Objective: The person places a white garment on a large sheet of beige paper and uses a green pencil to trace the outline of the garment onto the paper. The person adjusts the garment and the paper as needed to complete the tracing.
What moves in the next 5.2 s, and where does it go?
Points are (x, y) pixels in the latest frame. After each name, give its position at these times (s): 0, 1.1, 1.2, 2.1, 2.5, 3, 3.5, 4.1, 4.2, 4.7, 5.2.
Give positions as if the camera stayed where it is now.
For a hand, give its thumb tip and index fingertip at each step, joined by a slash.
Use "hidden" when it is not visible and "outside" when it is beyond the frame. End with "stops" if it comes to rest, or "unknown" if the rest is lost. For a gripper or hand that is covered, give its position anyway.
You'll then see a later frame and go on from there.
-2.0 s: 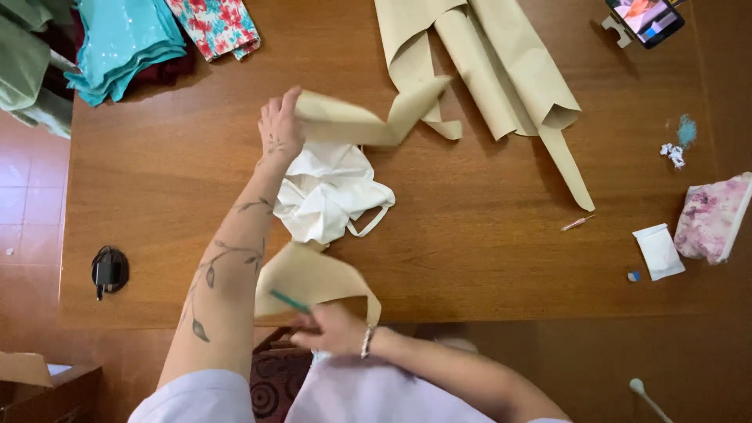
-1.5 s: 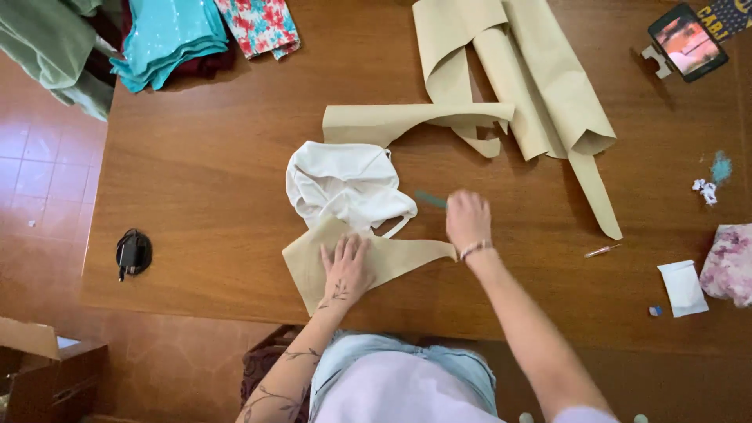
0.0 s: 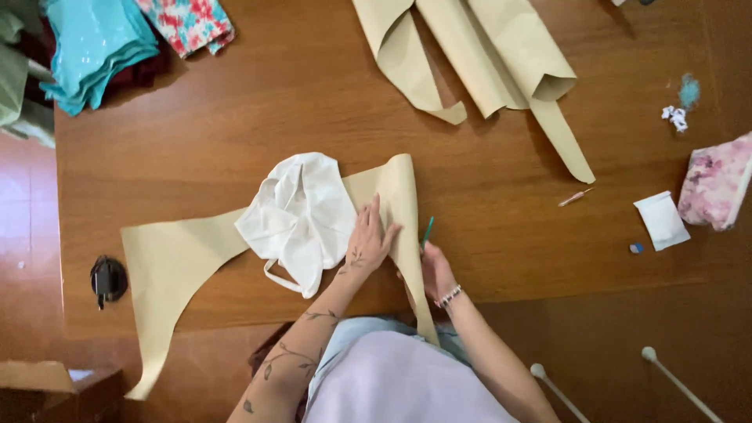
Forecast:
beige paper sheet with curved cutout: (362, 192) (377, 184) (377, 180) (377, 180) (372, 182) (241, 211) stops
white strappy garment: (298, 220) (298, 220) (298, 220) (298, 220) (298, 220) (298, 220) (314, 200) (315, 212) (313, 211) (306, 212) (324, 237)
green pencil: (427, 235) (628, 221) (696, 210) (664, 233) (487, 276) (510, 241) (504, 213) stops
pink floral zipper pouch: (716, 183) (716, 183) (716, 183) (575, 196) (458, 252) (441, 260) stops
left hand: (398, 222)/(377, 194) (441, 272)/(433, 204) (445, 266)/(436, 200) (448, 263)/(435, 196) (426, 264)/(432, 200) (407, 247)/(412, 216) (309, 215)/(309, 205) (348, 166)/(352, 161) (339, 166)/(340, 161) (265, 198)/(231, 192) (253, 241)/(216, 248)
right hand: (422, 238)/(404, 245) (608, 221)/(620, 232) (664, 214)/(713, 218) (614, 223)/(631, 244) (481, 274)/(491, 290) (503, 241)/(502, 256) (496, 221)/(509, 211) (358, 231)/(368, 216) (355, 233)/(362, 227) (373, 217)/(381, 220) (422, 202)/(436, 204)

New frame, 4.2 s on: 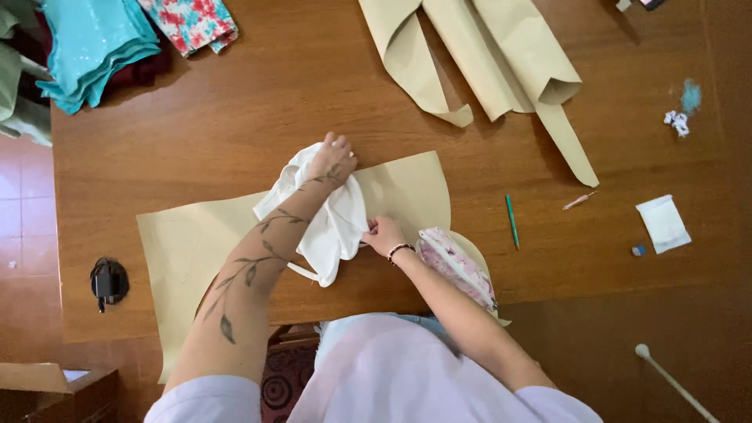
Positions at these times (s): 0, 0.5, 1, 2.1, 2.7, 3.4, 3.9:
white strappy garment: (320, 215) (323, 220) (347, 246) (343, 260) (328, 298) (388, 237) (396, 219)
left hand: (346, 169)/(347, 164) (282, 207)/(247, 202) (272, 254)/(235, 260) (292, 283)/(291, 241) (273, 278)/(264, 274) (358, 209)/(348, 214) (373, 164)/(365, 162)
right hand: (362, 238)/(369, 231) (387, 225)/(395, 228) (441, 214)/(456, 215) (414, 242)/(443, 247) (402, 282)/(429, 279) (437, 190)/(450, 188) (447, 181)/(462, 181)

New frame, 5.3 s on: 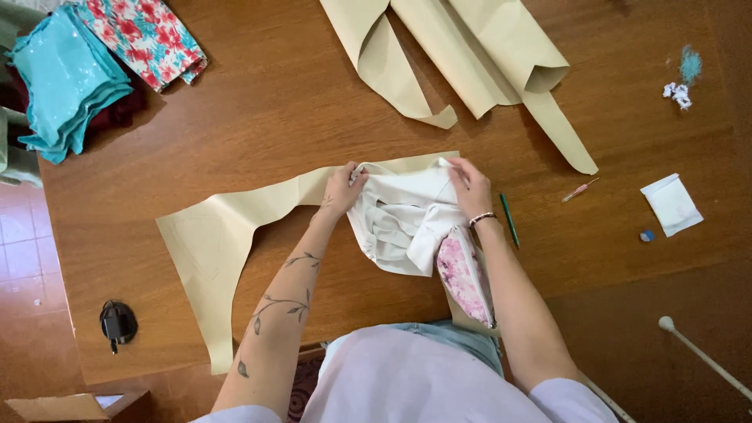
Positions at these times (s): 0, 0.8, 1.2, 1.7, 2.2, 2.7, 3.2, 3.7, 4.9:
left hand: (368, 176)/(367, 173) (390, 145)/(385, 127) (390, 166)/(396, 167) (361, 223)/(367, 206) (396, 232)/(399, 224) (397, 251)/(398, 234) (371, 214)/(356, 207) (352, 202)/(350, 202) (354, 196)/(356, 180)
right hand: (449, 168)/(448, 159) (419, 199)/(415, 193) (423, 203)/(421, 198) (437, 215)/(433, 209) (426, 207)/(431, 203) (424, 208)/(431, 204) (392, 201)/(390, 200) (360, 211)/(362, 182) (362, 218)/(355, 195)

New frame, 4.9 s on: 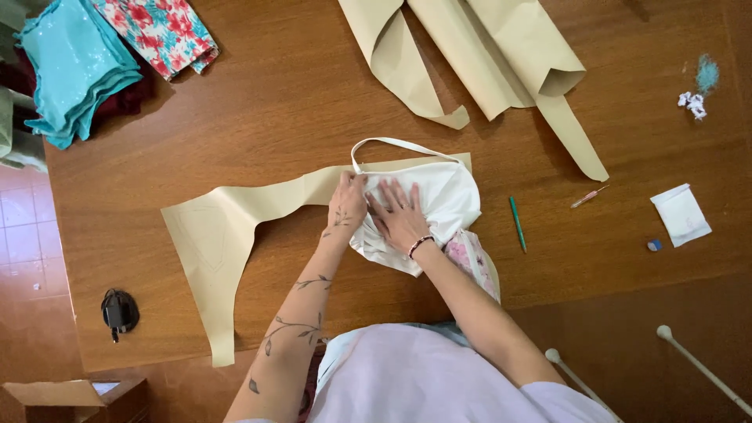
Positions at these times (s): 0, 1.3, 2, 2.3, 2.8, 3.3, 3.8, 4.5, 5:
green pencil: (518, 223) (518, 223) (518, 223) (520, 220) (523, 214) (526, 174) (485, 182) (478, 169) (471, 157)
left hand: (363, 196)/(366, 180) (420, 197)/(428, 192) (447, 197)/(461, 170) (449, 196)/(461, 169) (403, 211)/(408, 191) (415, 220)/(420, 209) (441, 198)/(458, 182) (437, 198)/(458, 174) (438, 197)/(458, 174)
right hand: (371, 219)/(365, 195) (474, 196)/(472, 184) (480, 208)/(483, 212) (490, 199)/(501, 199) (518, 213)/(525, 203) (529, 171)/(530, 170) (485, 180)/(488, 183) (478, 167)/(481, 168) (472, 158)/(472, 154)

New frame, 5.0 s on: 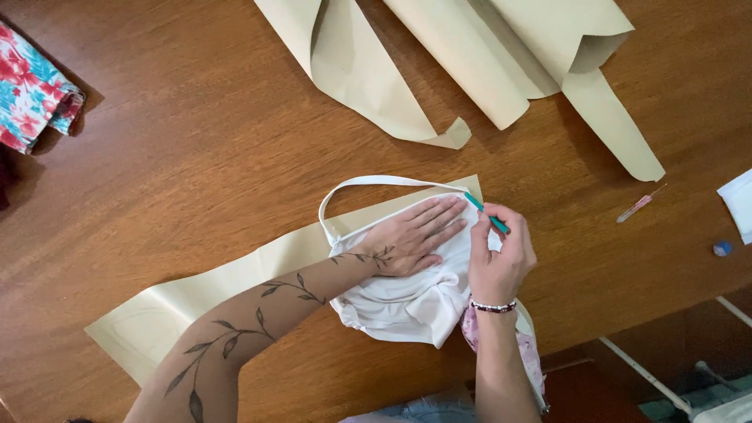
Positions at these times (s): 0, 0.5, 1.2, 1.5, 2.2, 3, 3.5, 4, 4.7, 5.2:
green pencil: (486, 213) (485, 211) (486, 212) (481, 212) (469, 212) (446, 217) (423, 226) (407, 232) (394, 237) (389, 240)
left hand: (444, 261)/(466, 222) (443, 261)/(466, 221) (445, 260)/(468, 221) (445, 261)/(467, 222) (443, 261)/(461, 222) (442, 261)/(451, 227) (441, 250)/(460, 218) (436, 249)/(461, 221) (445, 239)/(467, 225) (445, 259)/(465, 222)
right hand: (488, 215)/(488, 212) (488, 213)/(487, 210) (486, 213)/(485, 208) (482, 212)/(482, 209) (470, 212)/(470, 210) (447, 218)/(444, 217) (419, 225)/(414, 227) (402, 232)/(398, 231) (390, 237)/(385, 234) (385, 241)/(381, 239)

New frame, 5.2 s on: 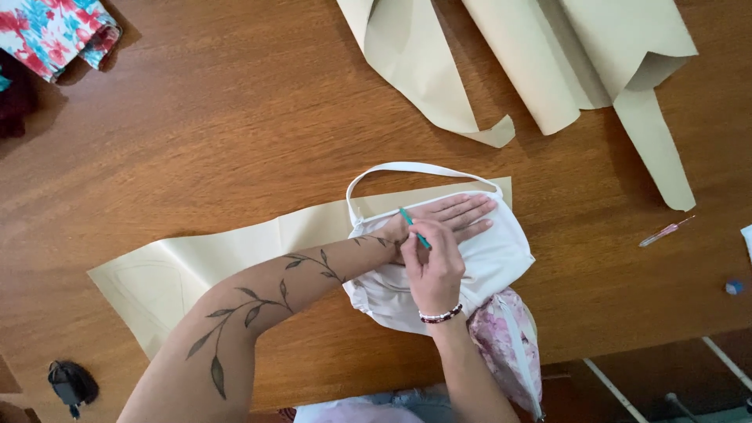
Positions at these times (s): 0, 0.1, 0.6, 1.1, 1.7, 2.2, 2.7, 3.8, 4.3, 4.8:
green pencil: (415, 229) (411, 229) (520, 249) (487, 251) (451, 248) (438, 244) (410, 235) (408, 227) stops
left hand: (465, 257)/(491, 223) (464, 261)/(491, 222) (462, 266)/(492, 226) (392, 296)/(401, 238) (382, 282)/(386, 232) (368, 254)/(370, 238) (366, 250)/(352, 238) (370, 231)/(365, 229) (364, 241)/(374, 224) (357, 249)/(364, 219)
right hand: (415, 230)/(411, 227) (408, 230)/(406, 228) (524, 234)/(507, 236) (485, 241)/(469, 240) (457, 240)/(436, 244) (435, 240)/(432, 238) (400, 245)/(407, 215) (394, 259)/(404, 207) stops

